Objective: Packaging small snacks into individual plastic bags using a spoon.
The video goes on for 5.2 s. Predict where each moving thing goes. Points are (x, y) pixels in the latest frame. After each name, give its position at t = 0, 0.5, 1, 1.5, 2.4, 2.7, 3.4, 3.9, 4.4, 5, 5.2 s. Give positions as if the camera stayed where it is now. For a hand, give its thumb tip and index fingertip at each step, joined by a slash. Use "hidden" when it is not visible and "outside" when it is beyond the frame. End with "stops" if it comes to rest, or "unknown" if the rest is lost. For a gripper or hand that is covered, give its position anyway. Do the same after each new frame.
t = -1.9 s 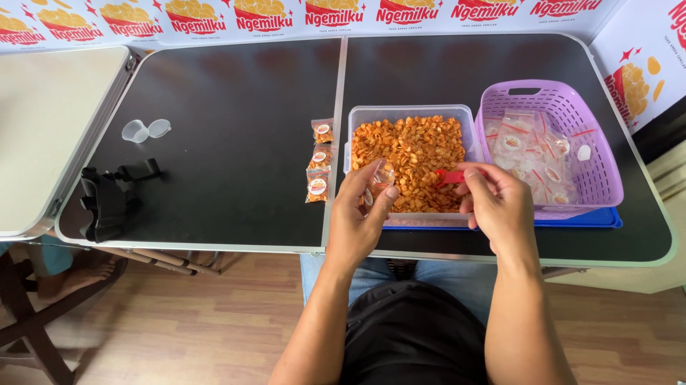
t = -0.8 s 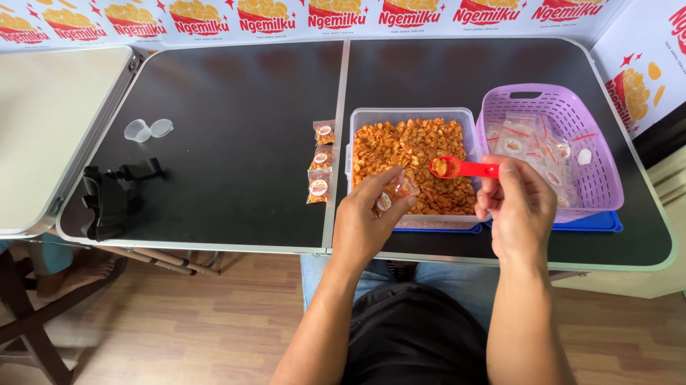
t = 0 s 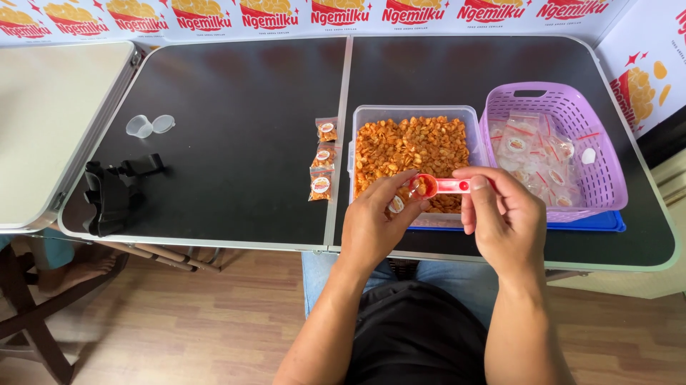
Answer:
red plastic measuring spoon: (447, 186) (445, 186) (437, 183) (461, 155) (436, 174) (438, 174) (435, 169) (437, 174) stops
small zip bag with round label: (403, 197) (403, 195) (399, 191) (405, 184) (413, 210) (412, 209) (423, 202) (415, 215) stops
left hand: (427, 204)/(415, 171) (429, 202)/(415, 167) (427, 192)/(402, 161) (420, 197)/(400, 168) (407, 189)/(407, 188) (424, 197)/(419, 186) (429, 218)/(419, 187) (411, 197)/(412, 191) (414, 199)/(416, 194) (414, 201)/(411, 196) (410, 203)/(410, 199)
right hand: (476, 178)/(453, 174) (474, 184)/(451, 178) (464, 188)/(445, 179) (491, 174)/(476, 156) (427, 189)/(423, 192) (426, 192)/(423, 193) (441, 178)/(440, 179) (425, 196)/(423, 196) stops

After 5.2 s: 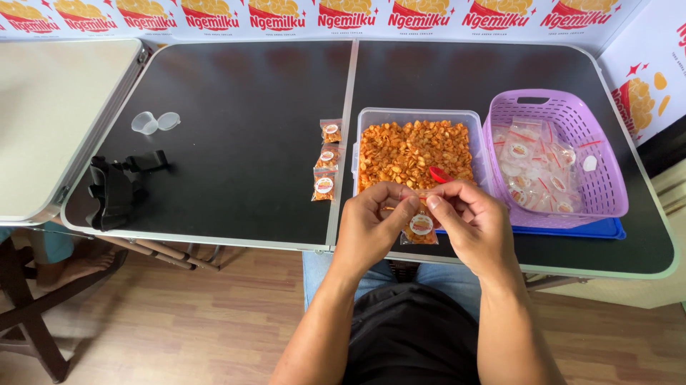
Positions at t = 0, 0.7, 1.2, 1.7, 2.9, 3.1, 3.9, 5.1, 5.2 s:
small zip bag with round label: (419, 219) (422, 215) (415, 203) (327, 129) (346, 132) stops
small zip bag with round label: hidden hidden hidden hidden hidden hidden (523, 137) (540, 120) (540, 117)
left hand: (415, 203)/(414, 199) (420, 198)/(418, 193) (403, 208)/(398, 202) (326, 125)/(311, 122) (333, 130)/(327, 128) (318, 122)/(316, 127) (403, 287)/(403, 285) (400, 285)/(403, 282) (407, 272)/(410, 264)
right hand: (431, 196)/(428, 197) (433, 195)/(432, 196) (435, 194)/(430, 191) (449, 193)/(442, 183) (449, 190)/(441, 181) (473, 185)/(468, 178) (519, 143)/(531, 123) (568, 106)/(565, 106) (572, 103)/(566, 94)

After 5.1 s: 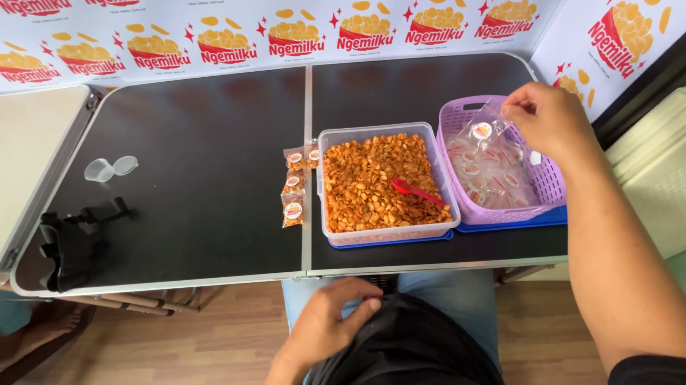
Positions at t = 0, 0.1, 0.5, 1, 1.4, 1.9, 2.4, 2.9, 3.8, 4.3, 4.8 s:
small zip bag with round label: (486, 125) (485, 123) (428, 152) (400, 177) (378, 193) (369, 204) (363, 202) (366, 196) (378, 219) stops
left hand: (377, 302)/(380, 299) (380, 290)/(383, 281) (405, 200)/(405, 191) (402, 207)/(395, 197) (393, 208)/(390, 202) (386, 207)/(387, 201) (377, 219)/(378, 212) (383, 213)/(381, 212) (403, 230)/(390, 191) (396, 229)/(382, 196) (394, 227)/(381, 190)
right hand: (507, 110)/(505, 110) (510, 108)/(504, 100) (443, 147)/(449, 150) (389, 202)/(392, 205) (386, 222)/(392, 205) (395, 209)/(390, 209) (392, 208)/(390, 208) (391, 201)/(391, 202) (397, 212)/(397, 205) (394, 223)/(385, 214) (392, 216)/(390, 218)

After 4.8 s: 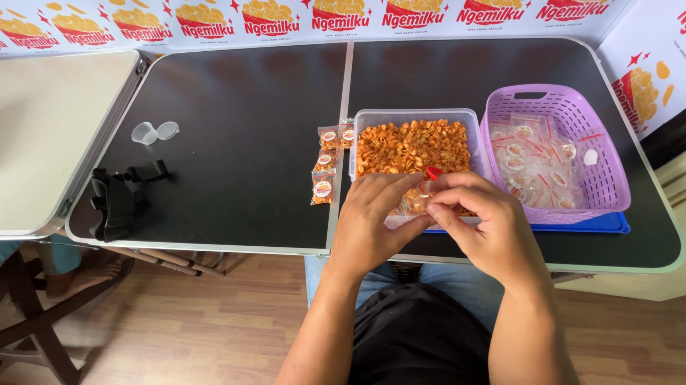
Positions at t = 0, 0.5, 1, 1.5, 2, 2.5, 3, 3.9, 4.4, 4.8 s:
red plastic measuring spoon: (436, 173) (451, 178) (436, 143) (459, 120) (438, 133) (454, 143) (453, 161) (459, 171) (460, 174) (447, 180)
small zip bag with round label: (412, 203) (388, 188) (365, 186) (361, 187) (363, 188) (365, 186) (377, 186) (390, 193) (399, 198) (403, 201)
left hand: (432, 215)/(423, 175) (406, 197)/(392, 166) (383, 194)/(365, 163) (377, 197)/(360, 166) (381, 195)/(364, 163) (383, 195)/(365, 162) (396, 195)/(380, 162) (409, 202)/(392, 169) (424, 202)/(406, 173) (427, 206)/(412, 174)
right hand: (431, 204)/(429, 205) (461, 167)/(460, 168) (444, 143)/(449, 151) (458, 118)/(461, 112) (435, 131)/(434, 141) (451, 138)/(450, 133) (451, 159)/(446, 164) (470, 164)/(461, 165) (476, 163)/(466, 161) (457, 169)/(450, 167)

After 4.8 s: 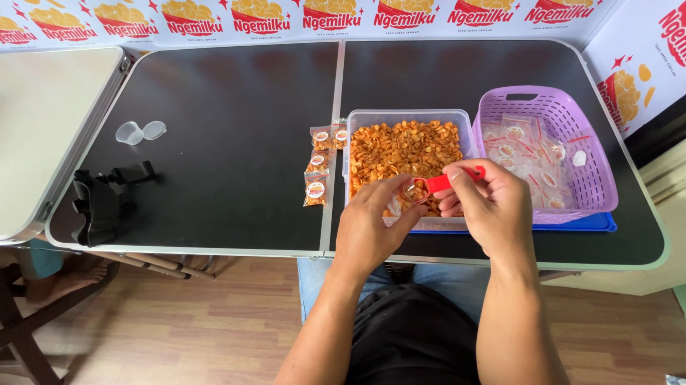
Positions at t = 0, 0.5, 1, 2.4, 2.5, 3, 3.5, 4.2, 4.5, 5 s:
red plastic measuring spoon: (444, 182) (438, 186) (439, 187) (440, 184) (440, 185) (436, 188) (440, 189) (487, 159) (470, 156) (454, 170)
small zip bag with round label: (399, 203) (400, 203) (400, 204) (401, 199) (400, 199) (400, 199) (398, 198) (383, 184) (363, 181) (372, 179)
left hand: (422, 208)/(408, 175) (425, 209)/(412, 176) (425, 209)/(412, 178) (425, 205)/(407, 173) (425, 203)/(407, 173) (426, 204)/(412, 171) (424, 205)/(409, 171) (396, 190)/(394, 180) (371, 182)/(366, 166) (387, 187)/(376, 166)
right hand: (453, 171)/(445, 169) (444, 178)/(437, 175) (439, 180)/(432, 178) (454, 176)/(445, 171) (451, 176)/(442, 173) (441, 180)/(433, 176) (449, 182)/(440, 178) (505, 159)/(496, 153) (467, 151)/(464, 148) (448, 165)/(444, 172)

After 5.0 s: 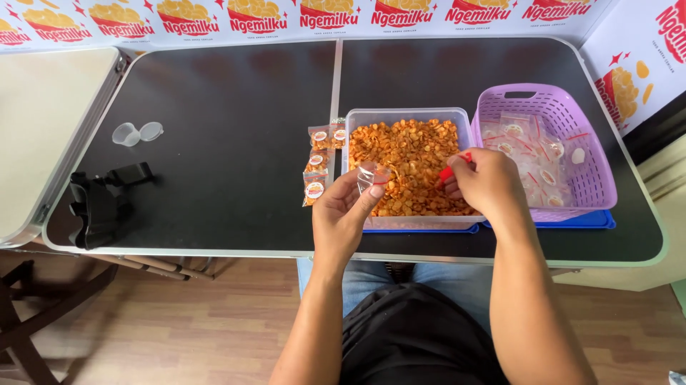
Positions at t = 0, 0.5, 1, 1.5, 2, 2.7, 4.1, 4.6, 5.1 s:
red plastic measuring spoon: (452, 169) (453, 168) (463, 166) (469, 168) (452, 179) (446, 181) (446, 184) (443, 184) (438, 190)
small zip bag with round label: (371, 180) (380, 187) (384, 194) (394, 199) stops
left hand: (385, 187)/(374, 166) (395, 194)/(378, 172) (409, 199)/(391, 172) (416, 204)/(401, 178) (424, 207)/(409, 177) (429, 205)/(409, 174) (428, 203)/(404, 174) (425, 201)/(401, 173) (427, 203)/(407, 173)
right hand: (446, 165)/(443, 171) (464, 161)/(455, 162) (480, 160)/(467, 161) (492, 157)/(478, 154) (468, 168)/(454, 168) (461, 172)/(447, 171) (462, 177)/(449, 176) (459, 178)/(446, 175) (449, 185)/(439, 184)

